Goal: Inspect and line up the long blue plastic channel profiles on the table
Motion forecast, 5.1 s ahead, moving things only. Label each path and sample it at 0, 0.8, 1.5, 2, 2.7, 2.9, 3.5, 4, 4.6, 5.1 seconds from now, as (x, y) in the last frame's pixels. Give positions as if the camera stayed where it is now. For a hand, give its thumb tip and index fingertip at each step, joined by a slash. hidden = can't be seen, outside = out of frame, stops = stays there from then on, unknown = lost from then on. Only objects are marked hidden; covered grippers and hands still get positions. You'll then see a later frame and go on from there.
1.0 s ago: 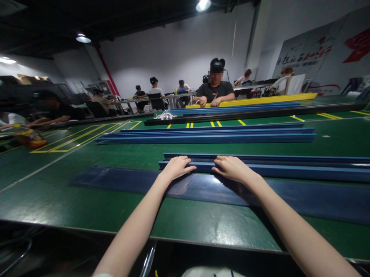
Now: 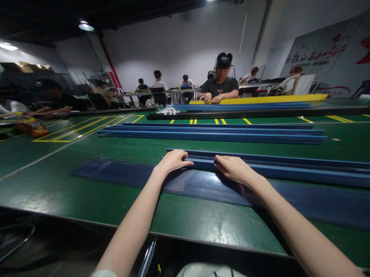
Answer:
left hand: (193, 163)/(185, 163) (191, 162)/(183, 162) (190, 165)/(184, 164) (194, 165)/(186, 165) (197, 166)/(191, 164) (192, 165)/(187, 164) (188, 166)/(183, 165) (188, 165)/(182, 163) (191, 166)/(190, 161) (202, 168)/(199, 162)
right hand: (216, 165)/(216, 165) (216, 165)/(220, 166) (211, 165)/(214, 165) (217, 164)/(219, 165) (221, 166)/(225, 167) (214, 165)/(217, 165) (212, 168)/(212, 166) (212, 168)/(212, 166) (211, 168)/(210, 165) (220, 165)/(229, 166)

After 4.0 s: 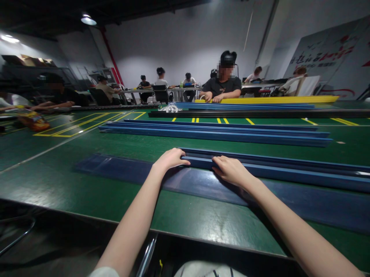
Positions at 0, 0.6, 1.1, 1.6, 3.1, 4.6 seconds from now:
long blue plastic channel: (276, 168) (276, 169) (279, 170) (278, 169) (264, 166) (239, 163)
left hand: (189, 164)/(184, 162) (193, 165)/(191, 159) (204, 166)/(201, 161) (205, 164)/(200, 161) (204, 159)/(201, 159) (205, 161)/(203, 158)
right hand: (214, 167)/(214, 165) (213, 167)/(212, 164) (223, 164)/(232, 166) (229, 164)/(238, 165) (215, 162)/(217, 163) (226, 162)/(224, 162)

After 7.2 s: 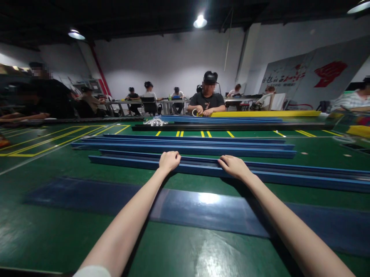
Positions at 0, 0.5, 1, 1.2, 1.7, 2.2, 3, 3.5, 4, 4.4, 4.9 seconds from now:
long blue plastic channel: (214, 168) (218, 161) stops
long blue plastic channel: (197, 139) (197, 139) (199, 139) (199, 140) (201, 134) (200, 125) (195, 165) (194, 172) (191, 174) (188, 174) (188, 175)
left hand: (178, 154)/(179, 159) (186, 147)/(186, 144) (188, 139)/(185, 143) (189, 139)/(185, 144) (190, 135)/(185, 134) (188, 127)/(181, 126) (181, 163)/(174, 162) (177, 169)/(171, 167) (176, 171)/(170, 169) (177, 173)/(170, 171) (189, 174)/(187, 172)
right hand: (218, 160)/(220, 163) (221, 153)/(221, 155) (216, 141)/(217, 144) (212, 141)/(216, 146) (213, 132)/(219, 133) (220, 124)/(228, 124) (218, 165)/(226, 166) (213, 172)/(221, 171) (211, 174)/(220, 174) (211, 176)/(219, 176) (225, 178)/(227, 177)

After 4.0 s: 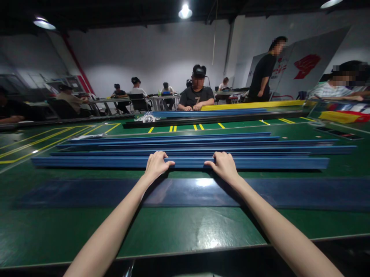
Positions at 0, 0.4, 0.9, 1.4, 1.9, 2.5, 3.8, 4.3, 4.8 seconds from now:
long blue plastic channel: (187, 163) (184, 164) (184, 164) (177, 164) (159, 164) (145, 163) (138, 163) (139, 163) (136, 164)
left hand: (173, 162)/(167, 161) (174, 164)/(167, 163) (185, 164)/(183, 162) (204, 162)/(204, 162) (185, 162)/(185, 162) (171, 164)/(171, 162) (187, 163)/(186, 162) (191, 164)/(188, 162) (204, 185)/(201, 178)
right hand: (206, 162)/(214, 161) (206, 164)/(213, 163) (218, 163)/(220, 163) (226, 162)/(229, 164) (224, 163)/(224, 162) (228, 161)/(227, 164) (223, 163)/(225, 163) (226, 162)/(229, 165) (226, 162)/(229, 165)

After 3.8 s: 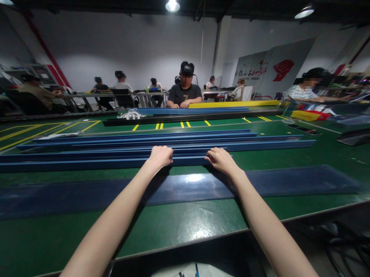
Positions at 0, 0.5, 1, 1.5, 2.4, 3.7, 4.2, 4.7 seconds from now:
long blue plastic channel: (116, 162) (116, 162) (113, 163) (112, 162) (108, 164) (115, 164) stops
clear plastic strip: hidden hidden hidden hidden hidden (190, 157) (195, 158) (203, 157)
left hand: (170, 160)/(169, 159) (174, 161)/(172, 159) (186, 180)/(183, 174) (184, 185)/(180, 177) (182, 179)/(179, 174) (182, 154)/(183, 152) (188, 161)/(191, 156) (196, 172)/(195, 159)
right hand: (205, 158)/(208, 159) (208, 158)/(211, 160) (208, 158)/(211, 161) (208, 158)/(211, 161) (207, 159)/(210, 161) (204, 155)/(205, 158) (208, 151)/(209, 153) (215, 147)/(216, 151)

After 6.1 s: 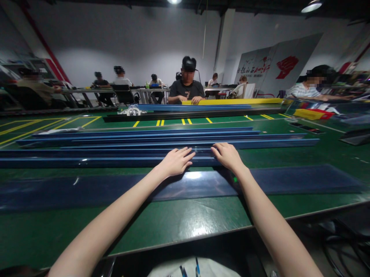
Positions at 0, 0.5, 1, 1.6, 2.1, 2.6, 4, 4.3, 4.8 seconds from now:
left hand: (192, 163)/(196, 155) (194, 160)/(189, 155) (191, 157)/(184, 154) (195, 162)/(194, 155) (191, 157)/(184, 157) (196, 164)/(197, 156) (197, 162)/(191, 159) (197, 162)/(191, 158) (198, 169)/(200, 158)
right hand: (212, 149)/(212, 149) (216, 148)/(219, 151) (211, 150)/(213, 152) (214, 148)/(214, 151) (219, 149)/(219, 152) (211, 149)/(209, 153) (216, 146)/(218, 153) (216, 146)/(219, 154) (210, 148)/(210, 153)

